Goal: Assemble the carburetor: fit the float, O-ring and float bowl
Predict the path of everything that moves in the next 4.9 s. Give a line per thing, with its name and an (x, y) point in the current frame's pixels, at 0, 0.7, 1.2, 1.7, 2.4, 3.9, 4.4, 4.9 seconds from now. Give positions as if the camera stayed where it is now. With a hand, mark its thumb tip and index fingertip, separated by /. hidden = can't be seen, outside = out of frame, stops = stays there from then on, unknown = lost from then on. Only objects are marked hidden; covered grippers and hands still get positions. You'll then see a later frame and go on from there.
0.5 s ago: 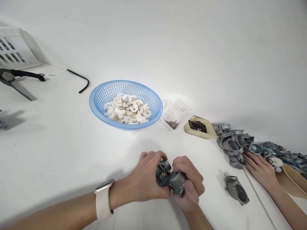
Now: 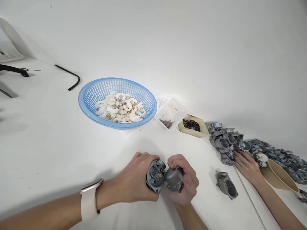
grey carburetor body: (155, 176) (157, 184) (158, 181) (157, 175) (159, 180) (159, 182) (160, 186) (155, 170)
grey metal float bowl: (174, 179) (176, 189) (176, 185) (200, 199) (183, 188) (176, 189) (182, 198) (185, 164)
left hand: (156, 193)/(162, 169) (159, 199)/(165, 175) (159, 196)/(164, 173) (161, 193)/(165, 168) (162, 199)/(166, 172) (161, 197)/(165, 173) (157, 184)/(166, 169) (158, 182)/(162, 159)
right hand: (169, 178)/(164, 168) (187, 184)/(172, 178) (188, 178)/(174, 177) (213, 190)/(195, 185) (191, 179)/(182, 181) (224, 165)/(220, 154) (191, 206)/(179, 189) (188, 166)/(186, 157)

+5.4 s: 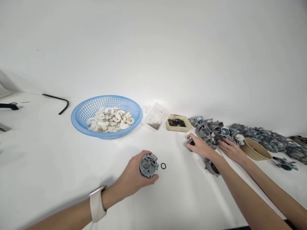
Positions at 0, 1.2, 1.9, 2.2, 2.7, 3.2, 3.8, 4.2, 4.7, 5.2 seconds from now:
grey carburetor body: hidden outside outside outside outside outside (73, 204) (157, 196) (159, 174) (125, 155)
left hand: (155, 175)/(153, 156) (151, 170)/(148, 157) (152, 174)/(154, 157) (154, 175)/(155, 156) (146, 182)/(152, 152) outside (83, 209)/(107, 158) outside/(156, 155) (160, 195)/(155, 156) (138, 161)/(132, 143)
right hand: (187, 144)/(188, 140) (158, 160)/(159, 166) (161, 170)/(156, 161) (161, 168)/(156, 162) (157, 167)/(153, 162) (155, 168)/(152, 164) (149, 193)/(151, 164) (157, 200)/(158, 170) (169, 164)/(151, 166) (151, 121)/(152, 120)

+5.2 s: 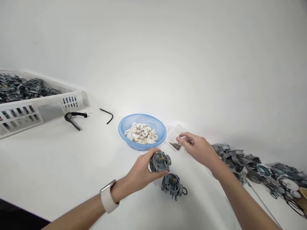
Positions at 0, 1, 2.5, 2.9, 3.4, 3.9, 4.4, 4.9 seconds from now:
grey carburetor body: (160, 162) (152, 165) stops
white plastic float: hidden hidden (159, 142) (163, 164) (158, 164) (159, 164) (156, 165) (154, 165)
left hand: (168, 171)/(163, 154) (157, 175)/(155, 154) (158, 173)/(151, 159) (157, 174)/(154, 164) (155, 174)/(153, 165) (157, 175)/(158, 159) (157, 175)/(160, 152) (157, 175)/(159, 153)
right hand: (179, 139)/(178, 139) (173, 145)/(174, 141) (158, 148)/(155, 137) (163, 172)/(156, 162) (157, 169)/(153, 163) (157, 168)/(155, 164) (171, 142)/(173, 143) (172, 144)/(172, 142)

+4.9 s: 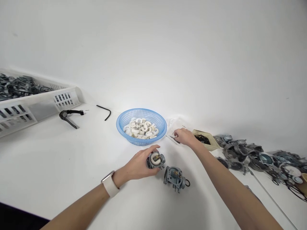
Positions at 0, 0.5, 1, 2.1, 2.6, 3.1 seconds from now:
left hand: (159, 169)/(160, 147) (161, 162)/(158, 155) (159, 162)/(159, 156) (160, 162)/(159, 156) (161, 163)/(159, 156) (162, 166)/(159, 157)
right hand: (173, 137)/(173, 135) (160, 151)/(158, 152) (160, 151)/(159, 151) (162, 153)/(159, 152) (163, 162)/(160, 153) (163, 160)/(161, 157)

